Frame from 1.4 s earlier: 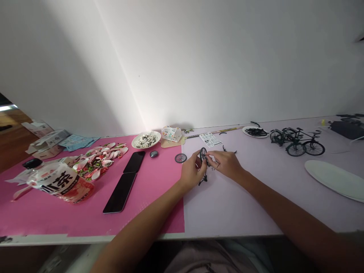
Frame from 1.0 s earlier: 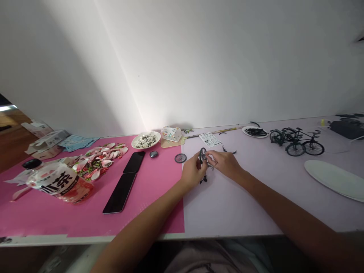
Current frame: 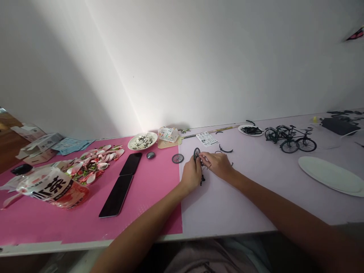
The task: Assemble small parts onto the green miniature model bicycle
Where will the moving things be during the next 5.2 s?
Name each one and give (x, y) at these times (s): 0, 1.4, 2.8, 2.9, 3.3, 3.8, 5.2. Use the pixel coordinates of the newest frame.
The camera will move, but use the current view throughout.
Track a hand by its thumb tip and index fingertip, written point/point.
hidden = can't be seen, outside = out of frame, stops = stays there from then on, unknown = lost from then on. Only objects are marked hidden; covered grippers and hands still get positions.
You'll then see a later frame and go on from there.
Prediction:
left hand: (198, 158)/(202, 163) (206, 161)/(204, 158) (200, 156)/(201, 165) stops

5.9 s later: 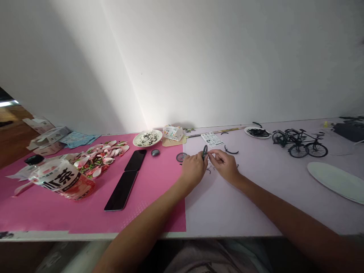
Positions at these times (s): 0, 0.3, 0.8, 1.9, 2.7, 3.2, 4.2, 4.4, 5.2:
left hand: (206, 157)/(202, 157) (208, 158)/(203, 150) (206, 156)/(202, 155) (205, 156)/(203, 155) (204, 157)/(202, 161) (204, 157)/(202, 161) (206, 158)/(203, 147) (205, 159)/(203, 146) (203, 159)/(205, 151)

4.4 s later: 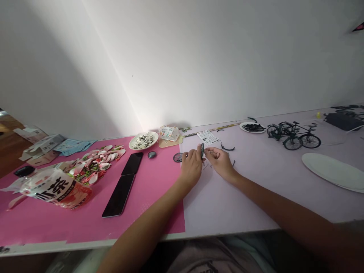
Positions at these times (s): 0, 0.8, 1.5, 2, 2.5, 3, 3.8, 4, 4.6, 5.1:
left hand: (202, 157)/(199, 145) (200, 158)/(201, 149) (202, 159)/(202, 149) (200, 159)/(201, 149) (202, 157)/(198, 152) (200, 157)/(201, 160) (199, 156)/(202, 160) (199, 156)/(201, 160) (200, 155)/(201, 154) (200, 155)/(200, 152)

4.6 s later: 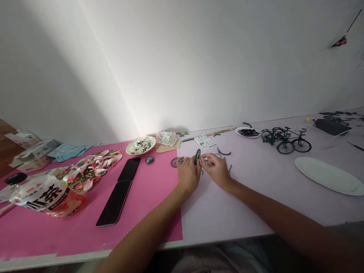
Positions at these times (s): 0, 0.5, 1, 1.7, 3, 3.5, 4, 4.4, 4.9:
left hand: (198, 160)/(199, 159) (197, 160)/(197, 157) (197, 161)/(198, 154) stops

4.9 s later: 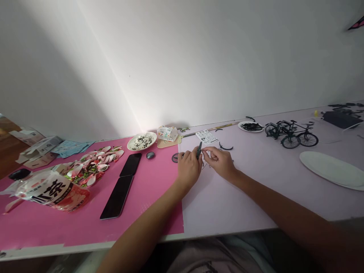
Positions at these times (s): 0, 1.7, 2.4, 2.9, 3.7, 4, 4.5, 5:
green miniature bicycle frame with wheel: (200, 153) (197, 152) (193, 167) (179, 169) stops
small black screwdriver: (210, 155) hidden (216, 160) (213, 163) (208, 171) (209, 171) (212, 169) (215, 168)
left hand: (199, 156)/(199, 148) (197, 156)/(196, 145) (192, 158)/(190, 153) (192, 156)/(192, 150) (207, 162)/(200, 154) (209, 162)/(203, 155) (212, 162)/(203, 158) (212, 163)/(205, 160)

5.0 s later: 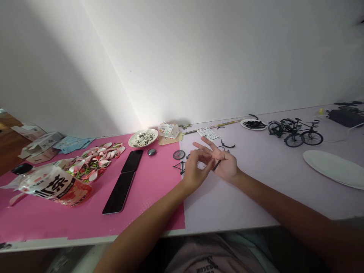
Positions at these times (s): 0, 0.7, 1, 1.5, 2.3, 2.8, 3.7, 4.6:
green miniature bicycle frame with wheel: (181, 166) (181, 166) (191, 164) (190, 165) (188, 162) (194, 153) (201, 152) (204, 155)
small black screwdriver: (216, 165) (219, 161) (218, 162) (209, 160) (222, 160) (219, 158) hidden hidden
left hand: (213, 160)/(207, 158) (182, 149)/(184, 148) (192, 157)/(189, 158) (192, 158)/(189, 154) (193, 154)/(192, 149) (195, 149)/(191, 142) (200, 153)/(203, 149) (204, 154)/(206, 142)
right hand: (216, 158)/(202, 139) (218, 156)/(198, 145) (218, 156)/(199, 146) (204, 153)/(200, 142) (217, 157)/(196, 144) (213, 150)/(202, 145) (205, 150)/(206, 151) (206, 148)/(206, 151)

